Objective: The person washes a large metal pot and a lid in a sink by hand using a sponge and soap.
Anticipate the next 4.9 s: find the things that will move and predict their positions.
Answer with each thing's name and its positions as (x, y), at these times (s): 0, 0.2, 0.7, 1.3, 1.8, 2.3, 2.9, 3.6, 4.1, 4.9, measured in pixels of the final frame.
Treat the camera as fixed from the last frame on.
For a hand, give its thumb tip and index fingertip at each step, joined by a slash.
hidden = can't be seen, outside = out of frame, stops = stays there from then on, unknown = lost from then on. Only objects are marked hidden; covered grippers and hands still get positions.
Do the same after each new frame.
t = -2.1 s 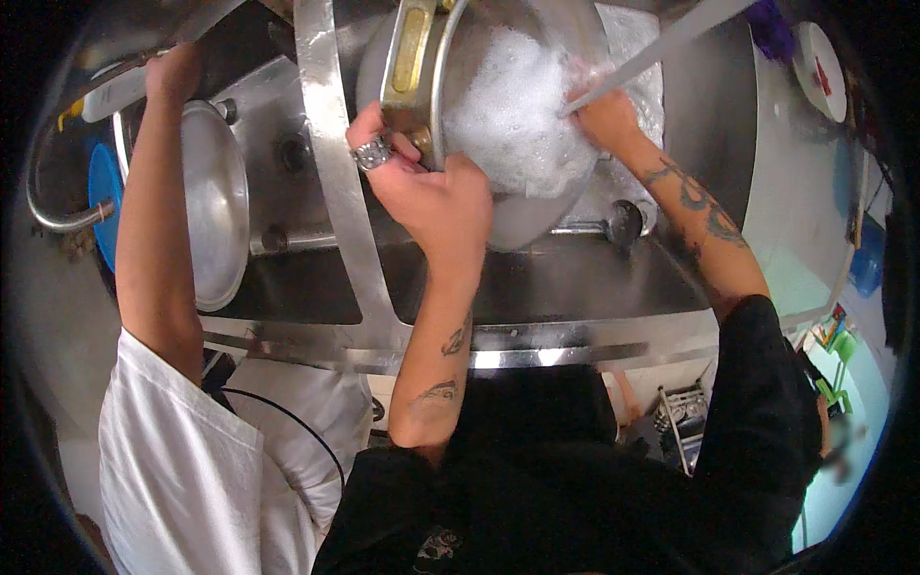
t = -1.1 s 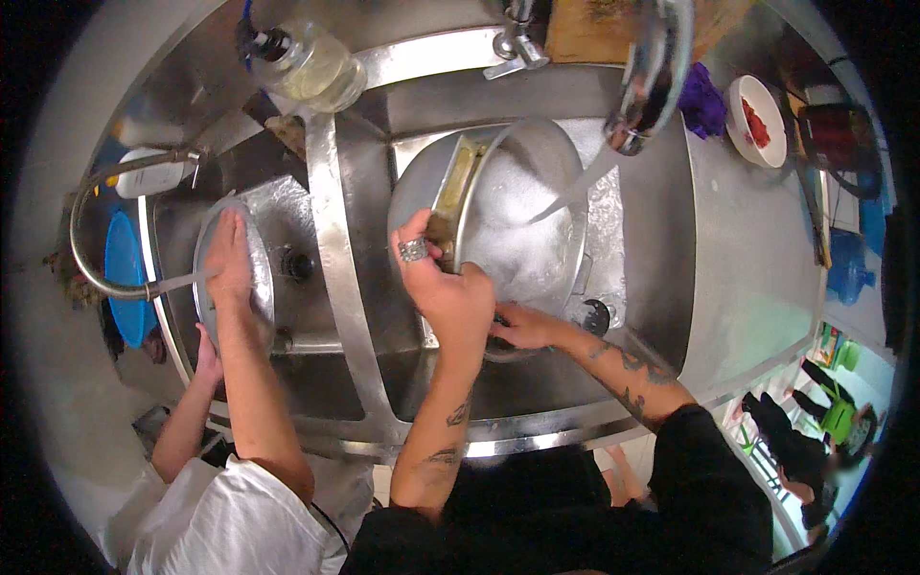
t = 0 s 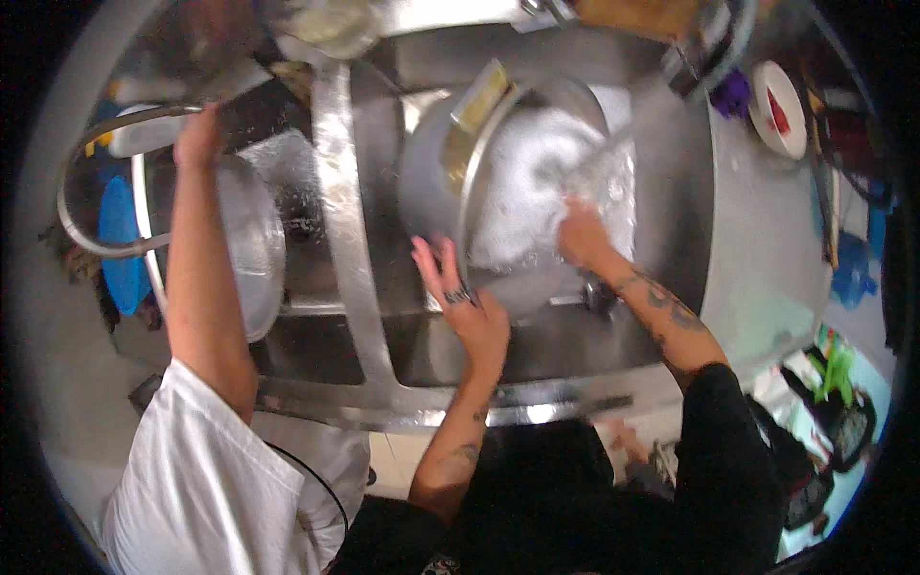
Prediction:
large metal pot: (506, 194) (527, 196) (555, 173) (527, 179) (536, 180) (538, 132) (559, 145) (522, 123) (492, 125) (509, 109)
steel wool scrubber: (569, 210) (566, 216) hidden hidden (570, 236) hidden hidden (487, 198) (540, 91) (458, 187)
left hand: (476, 291)/(448, 237) (487, 289)/(472, 234) (516, 280)/(517, 228) (525, 275)/(520, 212) (500, 247)/(465, 214) (507, 218)/(503, 225) (532, 201)/(533, 223) (480, 189)/(481, 211) (442, 183)/(453, 206) (446, 182)/(468, 195)
right hand: (563, 235)/(559, 227) (570, 227)/(572, 223) (499, 306)/(484, 284) (561, 238)/(550, 219) (567, 224)/(566, 214) (572, 211)/(573, 207) (536, 220)/(534, 224) (473, 216)/(469, 211) (548, 76)/(533, 84) (465, 191)/(452, 191)

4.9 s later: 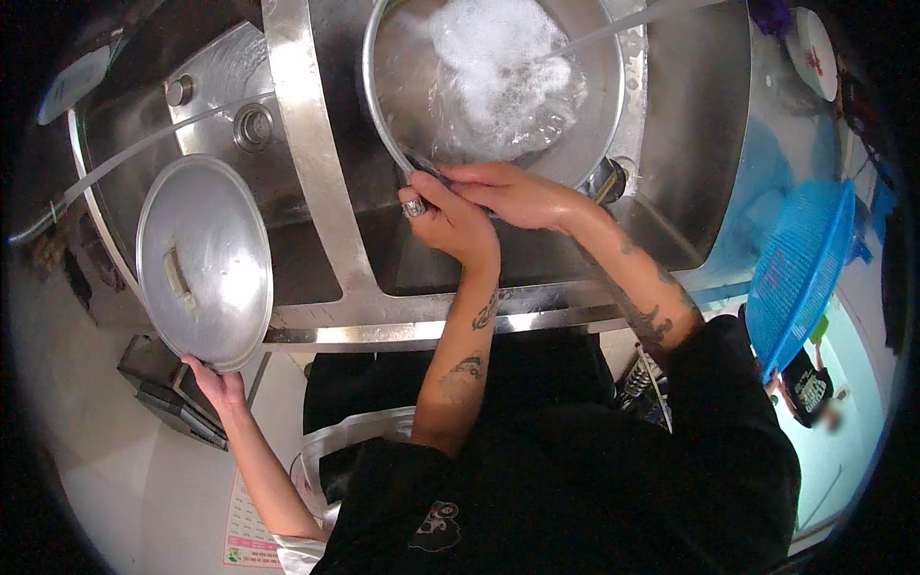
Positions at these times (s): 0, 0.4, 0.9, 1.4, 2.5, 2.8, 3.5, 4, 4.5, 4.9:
large metal pot: (493, 75) (503, 80) (526, 94) (548, 92) (609, 94) (589, 102) (609, 85) (572, 62) (607, 106) (605, 128)
steel wool scrubber: (431, 172) (456, 189) (597, 106) (502, 186) (597, 145) (598, 139) (601, 124) (603, 112) (548, 149) (538, 145)
left hand: (417, 174)/(443, 179) (420, 178)/(446, 184) (441, 161)/(443, 187) (469, 140)/(468, 149) (548, 201)/(522, 202) (529, 202)/(484, 164) (495, 139)/(455, 87) (500, 157)/(470, 154) (569, 192)/(550, 224) (534, 202)/(534, 261)
right hand: (440, 185)/(424, 171) (446, 174)/(434, 186) (601, 122)/(598, 114) (533, 198)/(524, 191) (598, 149)/(600, 146) (599, 129)/(598, 123) (604, 124)/(603, 109) (601, 113)/(601, 104) (540, 157)/(544, 134) (530, 155)/(540, 135)

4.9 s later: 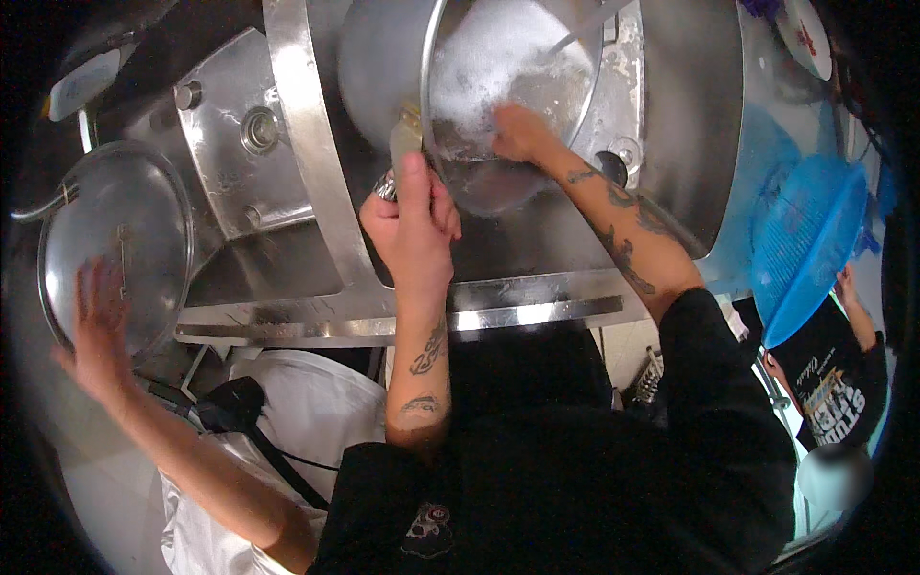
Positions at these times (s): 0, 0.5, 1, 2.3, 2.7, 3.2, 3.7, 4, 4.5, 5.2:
large metal pot: (471, 83) (458, 81) (468, 83) (459, 99) (457, 104) (461, 108) (473, 112) (472, 124) (479, 121) (472, 105)
steel wool scrubber: (493, 132) (478, 144) (460, 153) (466, 175) (475, 185) (461, 193) (466, 199) (472, 202) (478, 188) (486, 165)
left hand: (415, 152)/(425, 203) (402, 118)/(414, 165) (414, 116)/(427, 162) (432, 178)/(451, 209) (419, 196)/(437, 224) (417, 182)/(436, 211) (441, 193)/(450, 213) (442, 204)/(453, 231) (447, 208)/(450, 242) (426, 181)/(443, 212)
right hand: (485, 142)/(495, 123) (496, 149)/(496, 135) (482, 152)/(487, 143) (459, 176)/(451, 160) (499, 191)/(486, 176) (477, 200)/(465, 180) (468, 203)/(460, 204) (468, 189)/(461, 190) (480, 194)/(481, 184) (512, 173)/(512, 154)

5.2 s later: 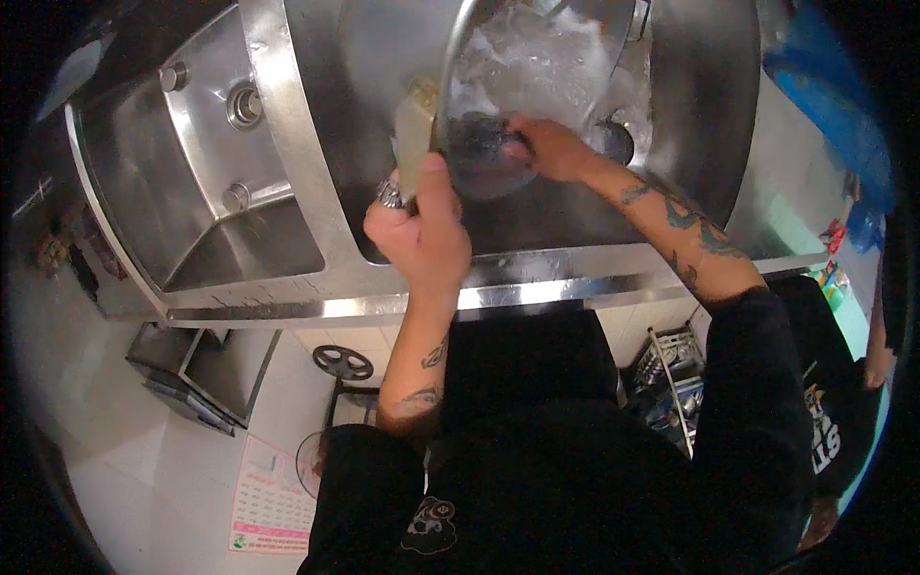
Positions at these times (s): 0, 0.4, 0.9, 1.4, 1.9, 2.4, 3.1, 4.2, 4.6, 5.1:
large metal pot: (486, 72) (479, 71) (481, 66) (506, 35) (485, 28) (453, 55) (456, 63) (469, 73) (468, 85) (479, 99)
steel wool scrubber: (492, 141) (526, 141) (588, 54) (567, 86) (493, 113) (491, 145) (485, 171) (531, 131) (515, 152) (493, 181)
left hand: (431, 159)/(450, 193) (433, 148)/(452, 180) (449, 130)/(459, 161) (461, 101)/(441, 117) (448, 99)/(440, 118) (412, 107)/(394, 100) (406, 87)/(382, 67) (414, 176)/(405, 192) (423, 184)/(418, 196) (431, 170)/(429, 173)
right hand: (520, 149)/(520, 129) (539, 144)/(537, 126) (589, 87)/(577, 62) (563, 92)/(565, 75) (470, 130)/(481, 122) (491, 153)/(491, 139) (486, 171)/(478, 162) (531, 136)/(532, 128) (459, 200)/(438, 181) (497, 186)/(487, 166)

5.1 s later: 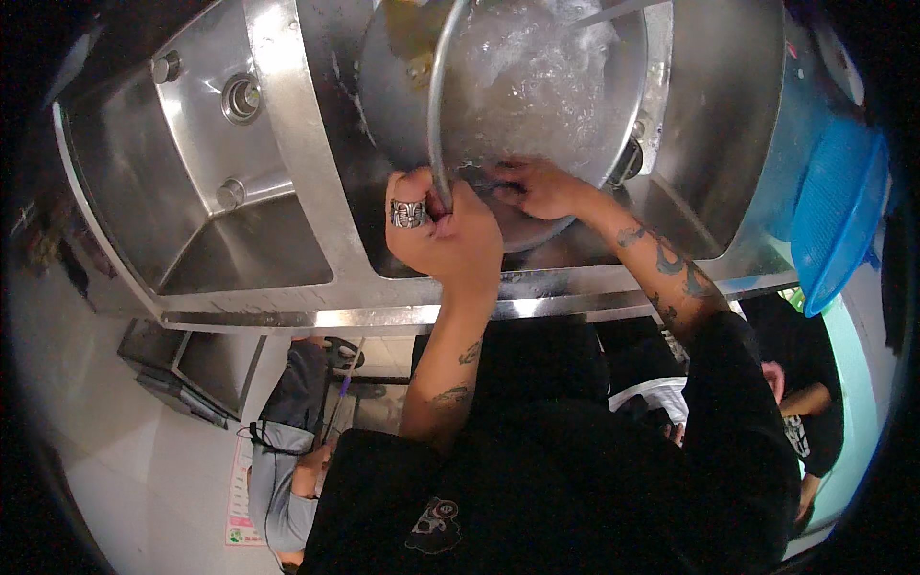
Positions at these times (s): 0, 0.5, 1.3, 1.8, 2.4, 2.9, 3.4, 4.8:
large metal pot: (500, 108) (480, 104) (495, 94) (467, 97) (500, 58) (556, 45) (551, 49) (559, 53)
steel wool scrubber: (500, 187) (569, 128) (519, 180) (544, 133) (564, 137) (597, 74) hidden hidden
left hand: (445, 182)/(444, 186) (436, 172)/(438, 164) (474, 214)/(452, 216) (462, 152)/(452, 139) (500, 54)/(484, 41) (557, 42)/(553, 4) (533, 152)/(523, 158) (526, 132)/(520, 126)
right hand: (504, 193)/(494, 170) (545, 136)/(542, 119) (513, 189)/(490, 170) (565, 128)/(555, 113) (559, 133)/(545, 123) (599, 93)/(599, 86) (508, 153)/(485, 144) (497, 147)/(484, 121)

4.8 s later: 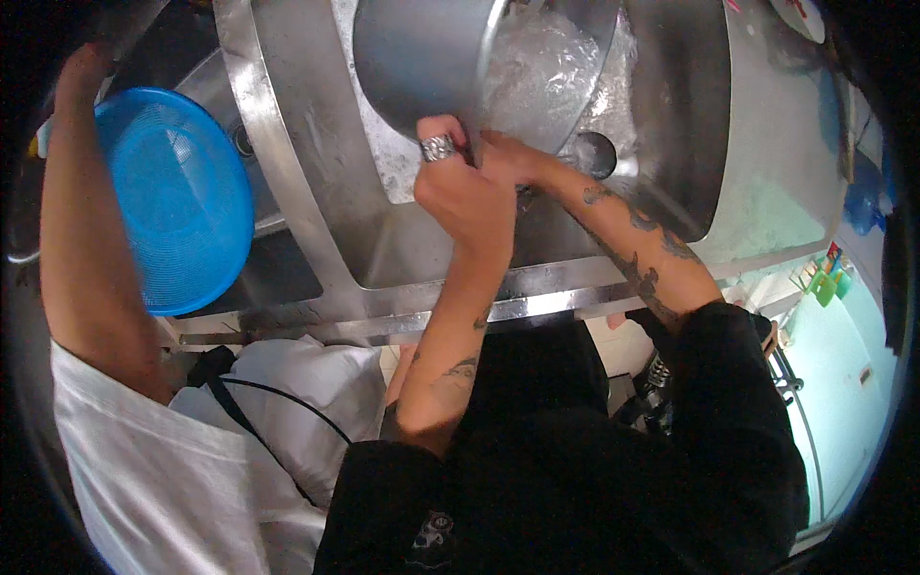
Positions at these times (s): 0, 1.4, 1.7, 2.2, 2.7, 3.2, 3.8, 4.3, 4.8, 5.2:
large metal pot: (486, 65) (419, 90) (413, 103) (426, 113) (430, 118) (433, 112) (436, 118) (418, 107) (472, 75) (475, 78)
steel wool scrubber: hidden (405, 187) (513, 81) (515, 53) (385, 163) (465, 94) (526, 22) (511, 16) (495, 131) (449, 181)
left hand: (470, 143)/(459, 139) (387, 189)/(368, 214) (402, 204)/(389, 225) (397, 207)/(379, 218) (409, 216)/(385, 228) (408, 212)/(388, 229) (410, 210)/(389, 227) (402, 200)/(382, 209) (406, 176)/(386, 213) (428, 174)/(407, 223)
right hand: (465, 163)/(454, 140) (420, 202)/(395, 184) (506, 103)/(486, 93) (516, 94)/(507, 79) (378, 194)/(354, 162) (464, 119)/(474, 78) (534, 52)/(518, 33) (529, 55)/(506, 34) (488, 143)/(482, 122) (452, 184)/(436, 169)

